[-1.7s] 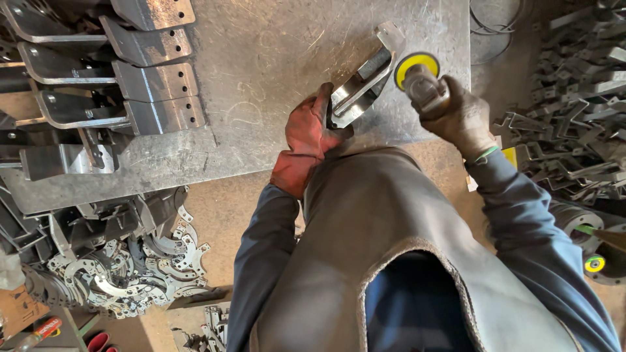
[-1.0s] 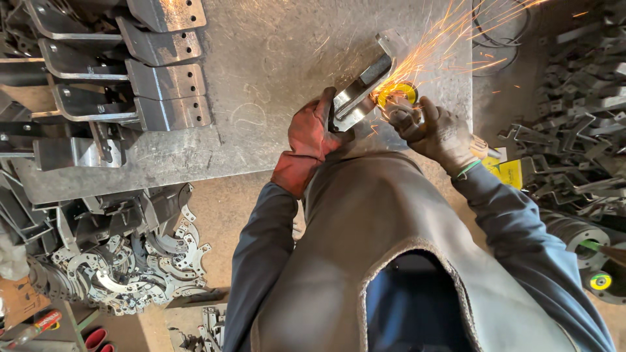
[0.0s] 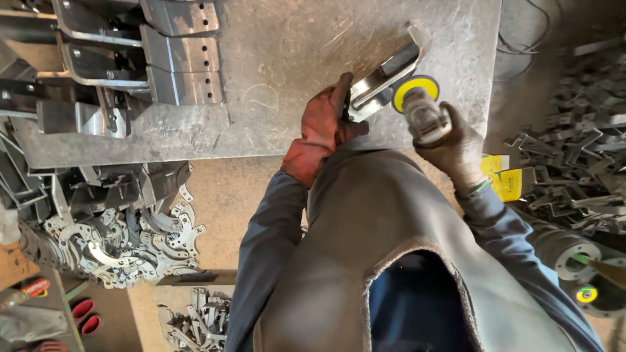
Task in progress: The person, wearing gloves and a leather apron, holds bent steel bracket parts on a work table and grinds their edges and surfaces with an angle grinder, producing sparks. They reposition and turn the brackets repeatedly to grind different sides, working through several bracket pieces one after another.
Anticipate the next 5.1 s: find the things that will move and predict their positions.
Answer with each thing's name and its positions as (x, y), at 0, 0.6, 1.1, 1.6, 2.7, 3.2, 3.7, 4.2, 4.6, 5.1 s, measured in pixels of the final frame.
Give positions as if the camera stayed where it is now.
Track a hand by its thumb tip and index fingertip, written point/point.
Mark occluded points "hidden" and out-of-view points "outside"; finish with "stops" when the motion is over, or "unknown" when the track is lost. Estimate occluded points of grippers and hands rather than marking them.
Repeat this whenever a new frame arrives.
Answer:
yellow angle grinder: (430, 123) (384, 125) (421, 111) (383, 128) (422, 108) (488, 59) (477, 72) (493, 18) (514, 99) (477, 93)
bent steel bracket: (384, 78) (388, 75) (374, 81) (386, 74) (381, 83) (393, 71) (410, 70) (428, 60) (433, 56) (415, 49)
left hand: (360, 130)/(350, 77) (357, 128)/(346, 99) (353, 128)/(341, 76) (351, 128)/(338, 108) (359, 123)/(351, 73) (349, 114)/(353, 50) (396, 98)/(411, 45) (389, 100)/(410, 50) (405, 90)/(417, 49) (403, 94)/(409, 46)
right hand: (414, 140)/(442, 106) (378, 138)/(392, 100) (408, 125)/(438, 93) (372, 137)/(392, 103) (410, 121)/(441, 82) (456, 85)/(491, 41) (457, 98)/(488, 44) (470, 50)/(494, 7) (490, 112)/(495, 90) (452, 110)/(458, 83)

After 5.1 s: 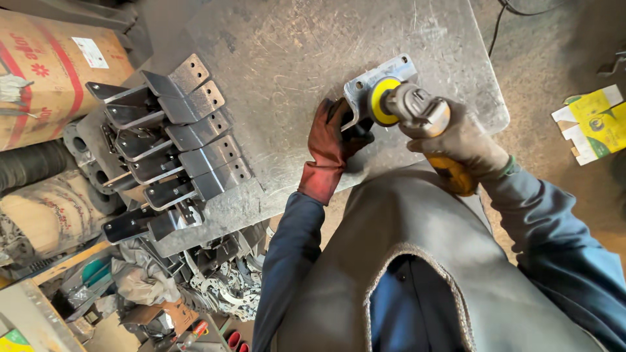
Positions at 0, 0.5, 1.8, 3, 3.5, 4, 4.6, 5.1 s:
yellow angle grinder: (428, 121) (422, 113) (439, 109) (485, 59) (507, 108) (473, 112) (497, 102) (480, 114)
bent steel bracket: (364, 98) (360, 100) (359, 107) (375, 102) (378, 115) (374, 128) (382, 127) (376, 133)
left hand: (371, 137)/(355, 99) (370, 138)/(356, 101) (354, 137)/(347, 92) (307, 116)/(352, 103) (411, 137)/(408, 115) (418, 143)/(408, 126) (413, 154)/(405, 129) (404, 149)/(396, 126)
right hand: (408, 147)/(408, 117) (399, 134)/(408, 105) (424, 141)/(432, 97) (466, 89)/(462, 67) (492, 137)/(483, 111) (468, 144)/(455, 116) (482, 125)/(476, 104) (473, 143)/(467, 117)

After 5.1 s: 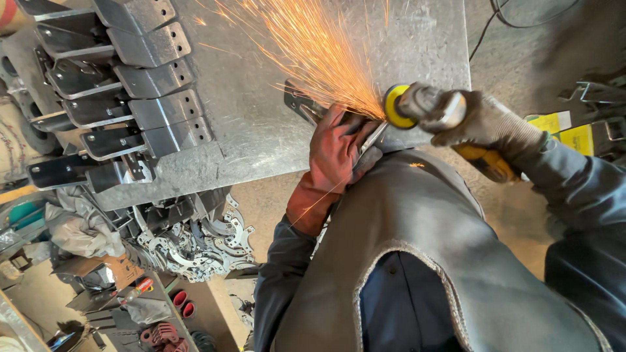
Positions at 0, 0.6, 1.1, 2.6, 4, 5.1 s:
yellow angle grinder: (446, 115) (473, 113) (492, 115) (428, 99) (434, 83) (434, 91)
bent steel bracket: (342, 115) (351, 123) (349, 97) (319, 78) (318, 96) (273, 96)
left hand: (367, 138)/(364, 112) (350, 158)/(355, 141) (342, 131)/(340, 127) (373, 108)/(367, 81) (336, 135)/(337, 106) (274, 131)/(259, 118)
right hand: (434, 143)/(434, 116) (453, 129)/(459, 110) (467, 133)/(474, 111) (412, 126)/(432, 72) (418, 109)/(417, 82) (420, 115)/(421, 93)

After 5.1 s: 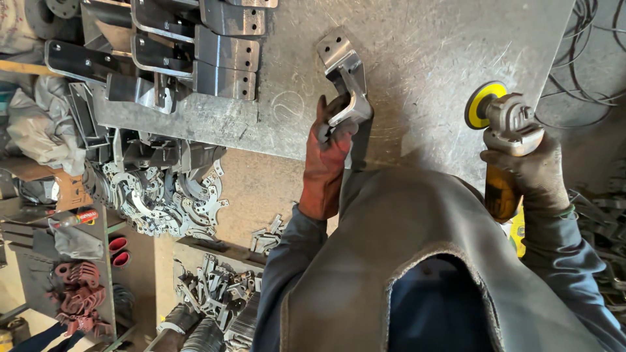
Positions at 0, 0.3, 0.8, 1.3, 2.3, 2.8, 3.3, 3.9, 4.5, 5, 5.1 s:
yellow angle grinder: (510, 143) (509, 139) (485, 106) (477, 117) (495, 133) (445, 134) (428, 117) (431, 113) (427, 135) (431, 116) (429, 111)
bent steel bracket: (348, 84) (348, 84) (348, 84) (348, 84) (352, 73) (364, 81) stops
left hand: (344, 116)/(334, 98) (335, 152)/(332, 136) (474, 179)/(487, 152) (480, 197)/(492, 163) (378, 106)/(363, 103) (336, 105)/(353, 97) (335, 109)/(349, 95) (338, 110)/(350, 97) (333, 112)/(345, 100) (332, 111)/(350, 101) (334, 108)/(351, 99)
right hand: (485, 159)/(495, 140) (484, 154)/(495, 127) (466, 115)/(473, 89) (453, 132)/(461, 107) (481, 142)/(483, 118) (429, 148)/(430, 124) (415, 135)/(411, 114) (419, 133)/(416, 108) (418, 159)/(417, 128) (420, 143)/(423, 110) (420, 139)/(425, 101)

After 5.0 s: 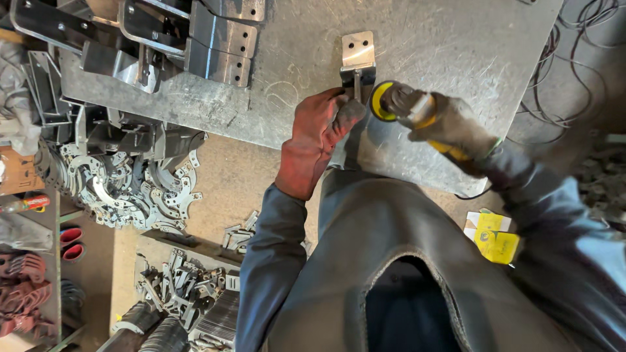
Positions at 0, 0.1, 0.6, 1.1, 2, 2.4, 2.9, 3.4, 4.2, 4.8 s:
yellow angle grinder: (423, 113) (421, 108) (421, 120) (419, 114) (426, 123) (437, 130) (402, 135) (402, 106) (405, 94) (374, 90)
left hand: (333, 98)/(348, 91) (334, 96)/(349, 89) (338, 94)/(352, 93) (334, 93)/(351, 86) (335, 102)/(348, 95) (326, 101)/(337, 97) (308, 84)/(329, 81) (300, 86)/(303, 72) (311, 86)/(281, 56) (316, 86)/(276, 53)
right hand: (411, 138)/(415, 107) (411, 134)/(418, 98) (419, 148)/(424, 112) (408, 141)/(413, 108) (417, 150)/(426, 121) (417, 149)/(421, 111) (389, 150)/(406, 103) (384, 133)/(387, 96) (387, 120)/(391, 85) (369, 108)/(382, 64)

